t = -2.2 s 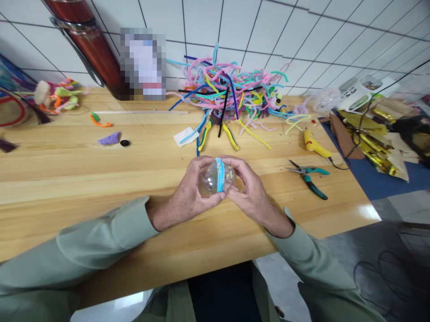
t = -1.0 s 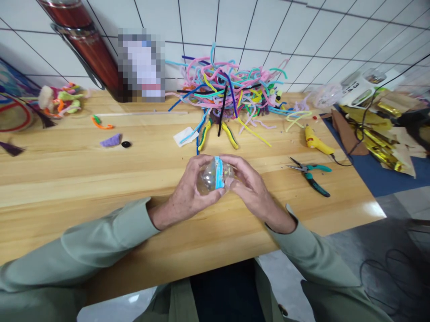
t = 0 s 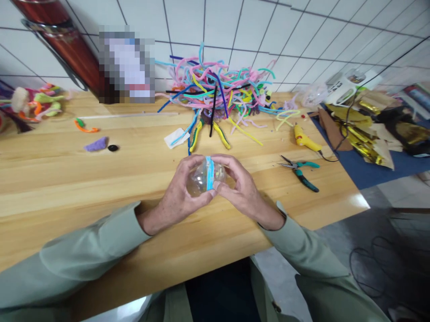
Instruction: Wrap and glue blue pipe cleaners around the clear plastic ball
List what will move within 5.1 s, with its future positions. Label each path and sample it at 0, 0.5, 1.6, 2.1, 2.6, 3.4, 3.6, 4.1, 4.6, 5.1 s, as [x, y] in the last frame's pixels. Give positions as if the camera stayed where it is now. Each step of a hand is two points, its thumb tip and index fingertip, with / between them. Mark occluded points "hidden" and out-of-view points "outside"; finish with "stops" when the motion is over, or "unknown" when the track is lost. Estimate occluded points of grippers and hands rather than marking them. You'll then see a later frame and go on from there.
left hand: [213, 191]/[205, 160] [212, 190]/[203, 157] [213, 187]/[209, 151] [215, 190]/[207, 151] [215, 188]/[211, 156] [212, 186]/[207, 155] stops
right hand: [213, 183]/[210, 161] [213, 183]/[210, 160] [218, 165]/[218, 154] [216, 169]/[217, 156] [215, 171]/[215, 158] [212, 179]/[212, 159] [213, 179]/[213, 159] [212, 180]/[212, 159] [220, 176]/[219, 160] [239, 187]/[240, 172]

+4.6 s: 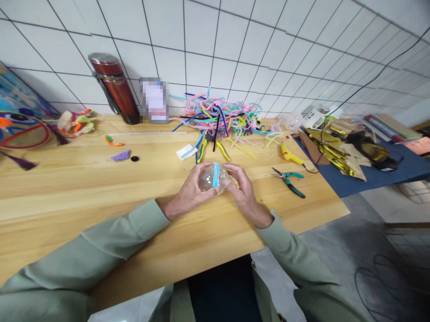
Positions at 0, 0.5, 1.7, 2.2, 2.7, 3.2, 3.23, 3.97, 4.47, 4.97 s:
light blue pipe cleaner: hidden hidden hidden hidden hidden hidden hidden outside outside [252, 106]
right hand: [225, 180]/[223, 168] [239, 190]/[239, 178] [294, 163]/[291, 156] [287, 144]/[281, 142] [223, 104]/[218, 107] [183, 100]/[185, 101] [183, 101]/[185, 101] outside/[219, 1] outside [262, 124]/[250, 123]

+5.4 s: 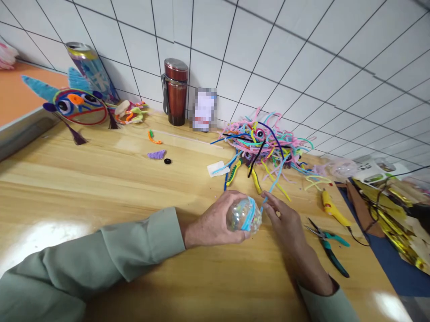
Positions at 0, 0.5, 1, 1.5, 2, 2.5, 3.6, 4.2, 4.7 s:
clear plastic ball with blue band: [244, 216] [246, 219] [240, 219] [238, 216] [239, 217] [238, 216] [237, 200] stops
light blue pipe cleaner: [276, 181] [293, 191] [268, 180] stops
yellow hot glue gun: [333, 208] [333, 208] [333, 208] [333, 208] [333, 208] [334, 209] hidden [300, 218] [287, 220]
left hand: [248, 234]/[250, 200] [252, 248]/[253, 200] [237, 230]/[245, 201] [240, 229]/[238, 197] [241, 230]/[238, 197] [240, 229]/[237, 197] [239, 215]/[238, 186] stops
right hand: [266, 203]/[262, 192] [272, 210]/[272, 207] [258, 203]/[254, 192] [337, 230]/[330, 220] [343, 225]/[336, 220] [338, 227]/[331, 221] unknown

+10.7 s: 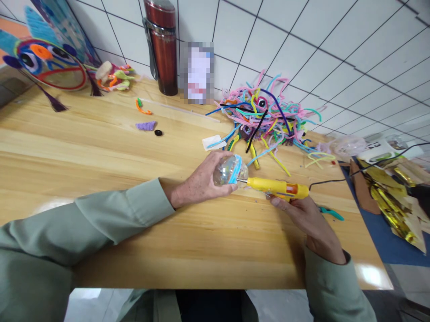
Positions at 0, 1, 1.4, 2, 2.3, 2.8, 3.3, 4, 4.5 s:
clear plastic ball with blue band: [231, 171] [231, 172] [228, 172] [228, 172] [228, 171] [222, 160] [230, 173] stops
light blue pipe cleaner: [267, 151] [267, 151] [267, 151] [267, 151] [267, 151] [266, 153] [289, 156] [290, 141] [279, 143]
yellow hot glue gun: [277, 188] [323, 182] [375, 193] [344, 187] [342, 192] stops
left hand: [234, 188]/[235, 156] [233, 186]/[234, 156] [232, 184]/[230, 156] [231, 184]/[231, 156] [230, 183]/[228, 154] [229, 170]/[219, 144] [234, 186]/[233, 156] [234, 189]/[237, 158] [234, 189]/[237, 158]
right hand: [268, 197]/[265, 196] [306, 190]/[300, 187] [367, 202]/[363, 195] [331, 192]/[328, 186] [281, 172]/[279, 174] [240, 166]/[245, 172] [263, 176]/[266, 180] [241, 178]/[249, 184] [241, 178]/[247, 184]

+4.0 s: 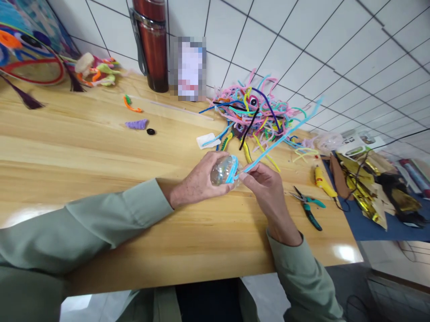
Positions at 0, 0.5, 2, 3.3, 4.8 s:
light blue pipe cleaner: [282, 139] [272, 141] [262, 133] [247, 134] [249, 136]
right hand: [237, 174]/[244, 180] [237, 175]/[243, 180] [239, 174]/[242, 176] [240, 177]/[240, 168] [301, 203]/[305, 193]

